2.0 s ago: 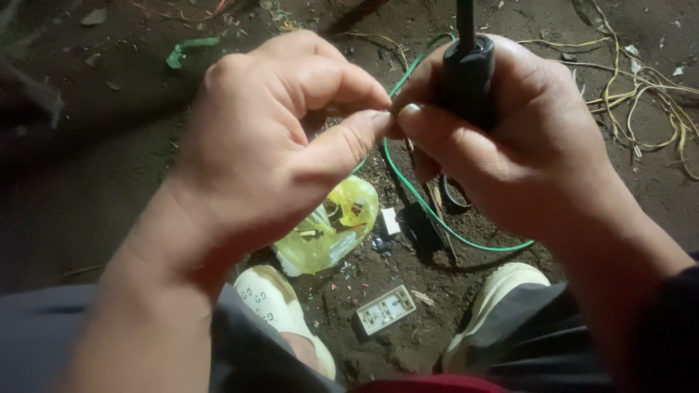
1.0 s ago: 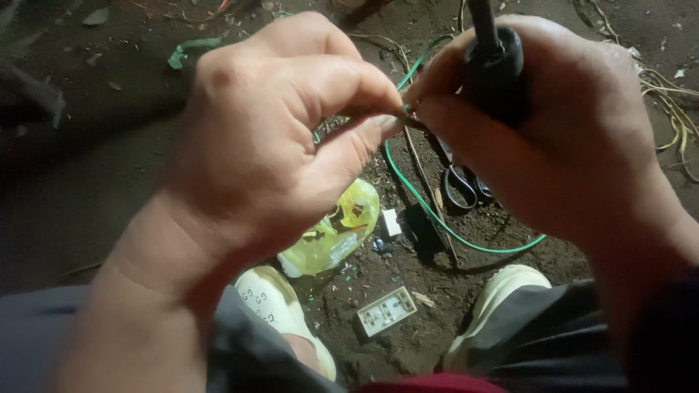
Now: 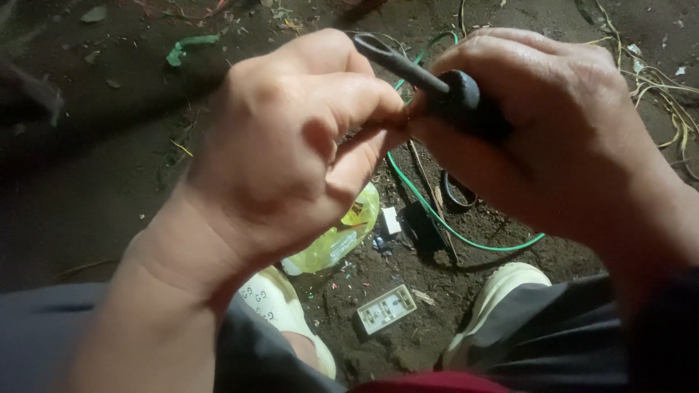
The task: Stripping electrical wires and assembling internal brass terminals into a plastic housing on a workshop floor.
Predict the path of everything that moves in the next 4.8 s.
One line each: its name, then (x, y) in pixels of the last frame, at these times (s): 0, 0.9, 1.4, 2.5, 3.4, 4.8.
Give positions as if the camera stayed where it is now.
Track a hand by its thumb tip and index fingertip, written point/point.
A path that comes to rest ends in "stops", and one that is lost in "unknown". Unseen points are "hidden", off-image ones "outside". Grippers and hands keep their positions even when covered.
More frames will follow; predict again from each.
black-handled screwdriver: (457, 96) (453, 89) (512, 29) (489, 56) (486, 57) (465, 80)
plug insert with two brass pins: (406, 114) (403, 113) (401, 112) (399, 100) (401, 101) (398, 110)
left hand: (391, 120)/(402, 116) (389, 133)/(406, 136) (377, 111)/(390, 117) (382, 98)/(394, 97) (381, 97)/(390, 110) (385, 100)/(390, 119)
right hand: (424, 133)/(431, 100) (422, 142)/(443, 141) (462, 97)/(443, 71) (426, 105)/(426, 92) (435, 109)/(427, 96) (424, 116)/(434, 110)

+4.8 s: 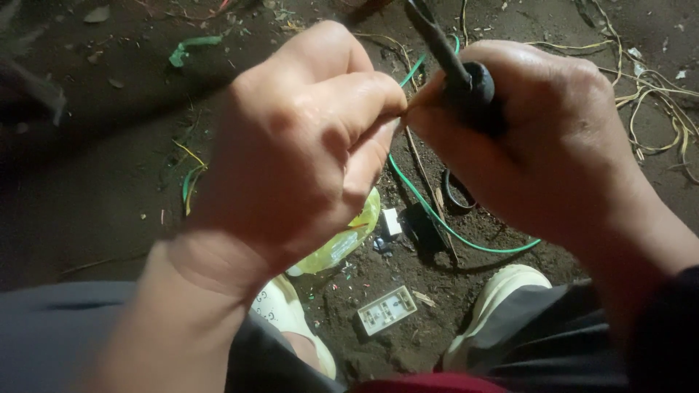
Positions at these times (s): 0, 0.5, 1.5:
black-handled screwdriver: (470, 87) (484, 61) (481, 64)
right hand: (429, 122)/(439, 116) (433, 126)/(430, 101) (432, 119)/(433, 106)

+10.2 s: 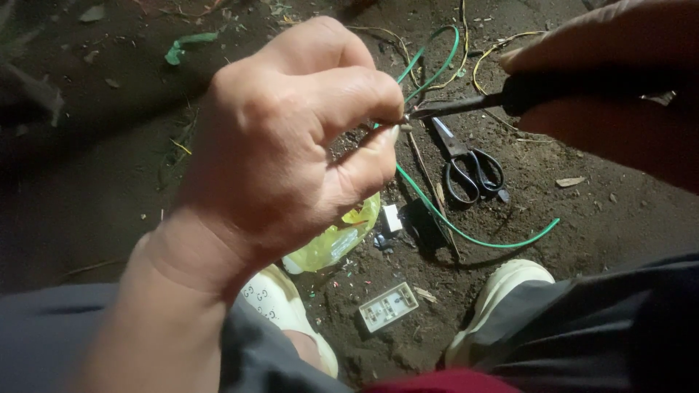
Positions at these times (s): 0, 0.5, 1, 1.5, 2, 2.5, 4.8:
black-handled screwdriver: (524, 94) (522, 101) (521, 106) (524, 112) (522, 116) (523, 121) (553, 86)
left hand: (385, 128)/(392, 124) (388, 129)/(392, 139) (380, 129)/(389, 138) (386, 125)/(386, 141) (382, 131)/(383, 144) (381, 129)/(372, 149) (368, 133)/(379, 126)
right hand: (543, 126)/(509, 65) (535, 135)/(504, 76) (535, 141)/(504, 78) (532, 156)/(514, 97) (531, 160)/(512, 101) (529, 163)/(509, 109) (540, 56)/(513, 36)

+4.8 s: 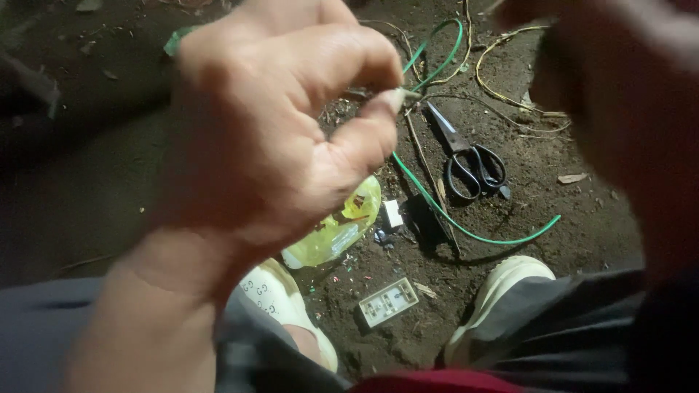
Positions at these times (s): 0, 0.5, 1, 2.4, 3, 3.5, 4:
black-handled screwdriver: (552, 68) (575, 110) (525, 222) (508, 228) hidden hidden hidden
plug insert with two brass pins: (404, 94) (385, 116) (377, 88) (395, 111) (381, 113) (384, 121) (379, 120)
green insulated wire: (421, 189) (421, 189) (421, 189) (421, 189) (462, 127) (448, 126) (454, 97)
left hand: (365, 111)/(375, 102) (363, 129)/(371, 120) (365, 103)/(370, 89) (381, 123)/(384, 108) (365, 125)/(367, 114) (372, 129)/(373, 118) (364, 131)/(367, 118)
right hand: (538, 37)/(511, 17) (584, 79)/(578, 89) (533, 194)/(532, 197) (502, 200)/(496, 214) (485, 198)/(485, 200) (497, 189)/(507, 194) (512, 180)/(517, 180)

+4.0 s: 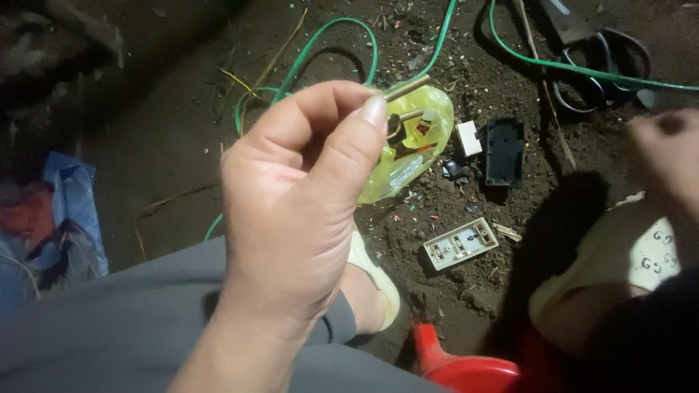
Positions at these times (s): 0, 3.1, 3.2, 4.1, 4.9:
black-handled screwdriver: hidden hidden (655, 147) (520, 201) (527, 200)
plug insert with two brass pins: (396, 106) (411, 123) (413, 125) (399, 124) (399, 125)
black plastic socket housing: (503, 153) hidden (615, 91) (530, 124) (530, 124)
cream plastic socket housing: (461, 243) (461, 243) (461, 243) (470, 243) (501, 243)
left hand: (373, 126)/(381, 102) (390, 142)/(392, 122) (391, 141)/(395, 122) (377, 141)/(381, 120) (374, 141)/(379, 122)

